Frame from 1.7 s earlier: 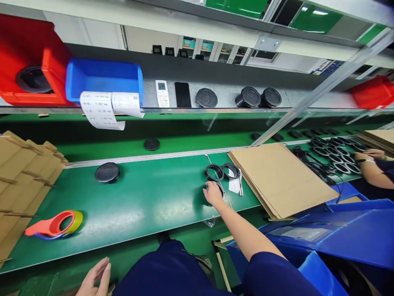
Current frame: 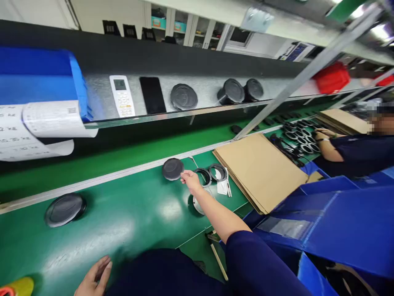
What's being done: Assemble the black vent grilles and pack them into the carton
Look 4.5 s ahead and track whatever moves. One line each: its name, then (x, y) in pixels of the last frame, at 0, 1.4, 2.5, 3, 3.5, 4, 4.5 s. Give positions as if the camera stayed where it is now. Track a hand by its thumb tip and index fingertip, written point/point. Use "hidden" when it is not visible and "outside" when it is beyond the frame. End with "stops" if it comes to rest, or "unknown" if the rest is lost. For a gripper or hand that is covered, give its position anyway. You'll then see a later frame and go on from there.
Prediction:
black round vent grille: (173, 169) (169, 175) outside hidden hidden hidden hidden
black mounting ring: (203, 177) (172, 177) outside outside outside outside outside
left hand: (109, 264)/(108, 258) (109, 263)/(109, 257) outside unknown
right hand: (179, 172)/(181, 173) (164, 167)/(172, 156) outside/(100, 291) outside outside outside unknown

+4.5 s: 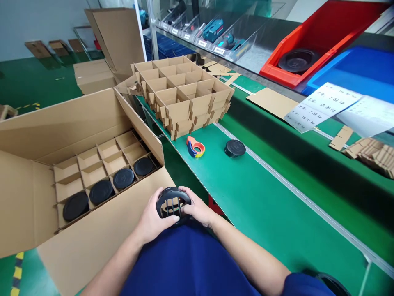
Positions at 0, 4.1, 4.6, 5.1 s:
black mounting ring: (329, 284) (329, 284) (323, 278) (278, 205)
right hand: (182, 209)/(177, 189) (295, 265)/(294, 262) (323, 282)/(320, 283) (268, 233)/(267, 230)

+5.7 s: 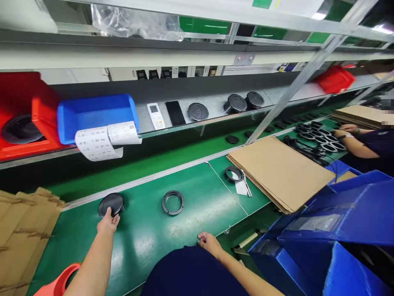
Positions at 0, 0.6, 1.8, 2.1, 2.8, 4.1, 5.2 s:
black round vent grille: (111, 205) (145, 211) (162, 241) (159, 243) (153, 239) outside hidden
left hand: (113, 208)/(110, 213) (140, 218)/(138, 219) (142, 250)/(141, 254) (140, 251)/(136, 254) (135, 246)/(133, 254) outside unknown
right hand: (200, 243)/(198, 240) (172, 217)/(172, 203) (174, 236)/(174, 235) (173, 238)/(169, 235) (172, 236)/(169, 229) outside outside

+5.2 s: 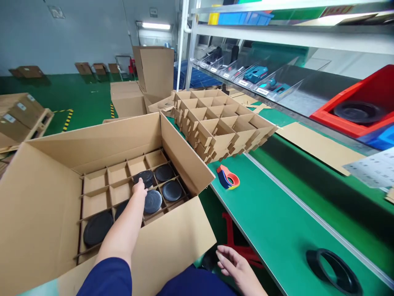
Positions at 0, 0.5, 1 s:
left hand: (141, 177)/(139, 180) (149, 182)/(144, 178) (163, 195)/(161, 187)
right hand: (218, 252)/(215, 249) (219, 253)/(215, 250) (229, 256)/(223, 253)

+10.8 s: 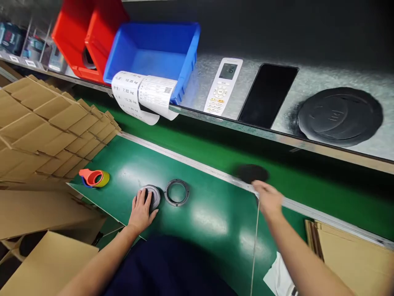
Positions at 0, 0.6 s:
black round vent grille: (252, 173) (159, 198)
left hand: (155, 208)/(151, 192) (147, 213)/(148, 197)
right hand: (241, 184)/(242, 184) (179, 202)/(181, 199)

